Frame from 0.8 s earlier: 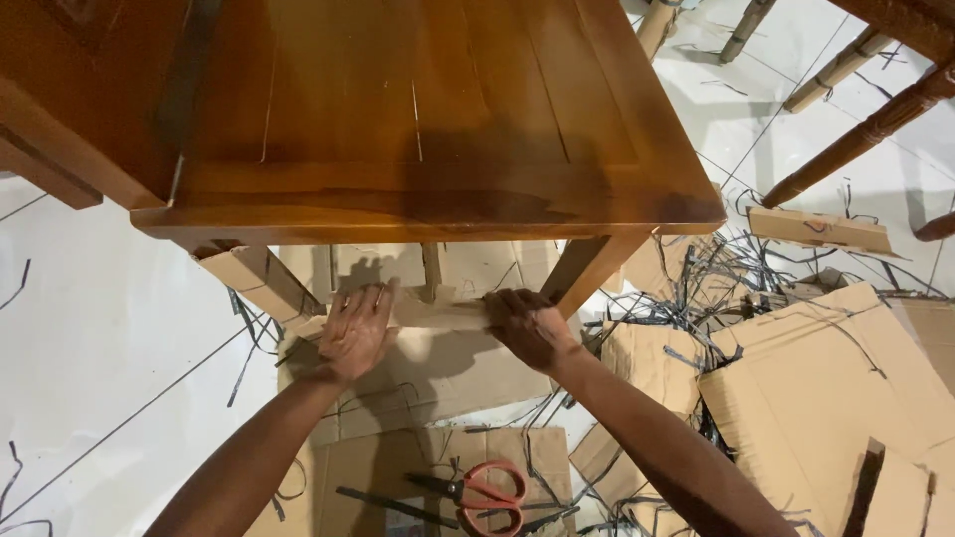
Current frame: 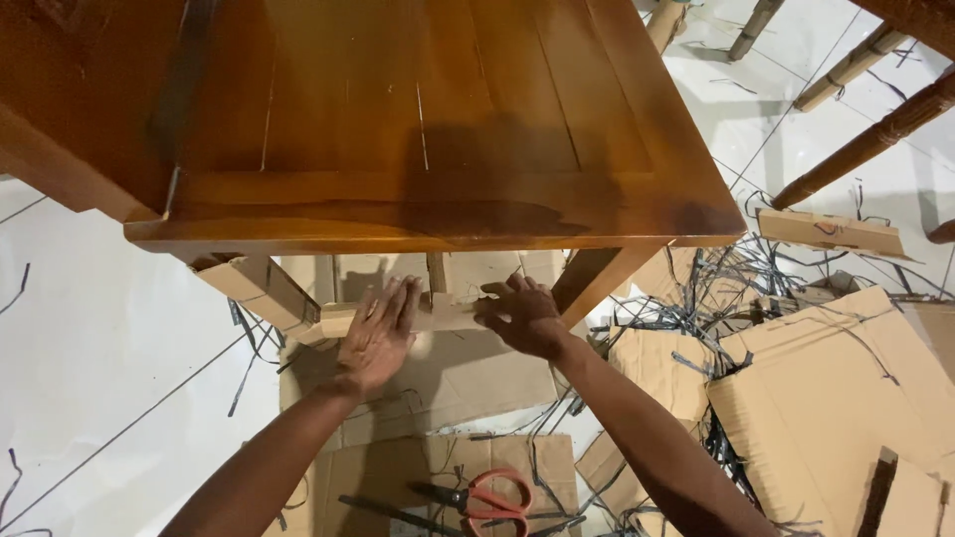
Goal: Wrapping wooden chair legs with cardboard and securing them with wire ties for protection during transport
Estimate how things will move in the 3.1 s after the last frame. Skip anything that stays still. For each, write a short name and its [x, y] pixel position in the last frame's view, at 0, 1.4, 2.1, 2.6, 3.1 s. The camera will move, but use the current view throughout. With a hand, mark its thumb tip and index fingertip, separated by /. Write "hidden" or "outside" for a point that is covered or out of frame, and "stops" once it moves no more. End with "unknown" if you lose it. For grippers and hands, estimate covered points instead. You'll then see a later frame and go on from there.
left hand: [415, 331]/[420, 284] [408, 332]/[406, 311] [422, 337]/[404, 313] [418, 341]/[402, 321] [405, 332]/[412, 314]
right hand: [481, 316]/[479, 293] [497, 327]/[485, 301] [474, 336]/[478, 298] [466, 326]/[467, 308] [461, 317]/[468, 304]

